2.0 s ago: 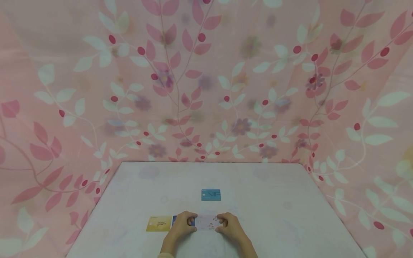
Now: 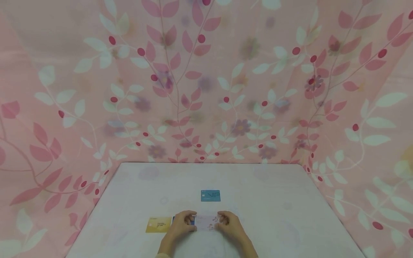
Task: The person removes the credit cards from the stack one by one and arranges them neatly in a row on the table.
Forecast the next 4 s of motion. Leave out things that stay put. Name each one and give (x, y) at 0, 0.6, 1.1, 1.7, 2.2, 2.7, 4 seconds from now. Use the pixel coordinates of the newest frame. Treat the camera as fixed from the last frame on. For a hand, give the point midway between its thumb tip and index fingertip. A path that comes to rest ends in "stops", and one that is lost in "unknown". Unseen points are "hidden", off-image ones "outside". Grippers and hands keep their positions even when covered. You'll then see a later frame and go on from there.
left hand: (195, 223) (198, 209) (199, 199) (201, 196) stops
right hand: (216, 222) (217, 212) (219, 201) (218, 196) stops

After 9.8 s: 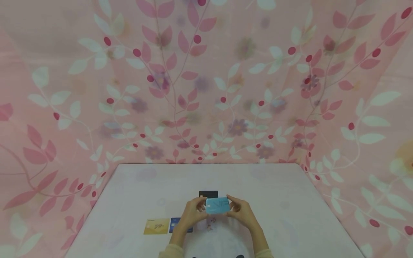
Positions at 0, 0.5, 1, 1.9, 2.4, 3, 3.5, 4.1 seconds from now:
teal VIP card: (217, 206) (221, 210) (224, 215) (225, 223) stops
left hand: (206, 208) (210, 213) (213, 218) (215, 227) stops
right hand: (225, 206) (228, 210) (231, 216) (232, 224) stops

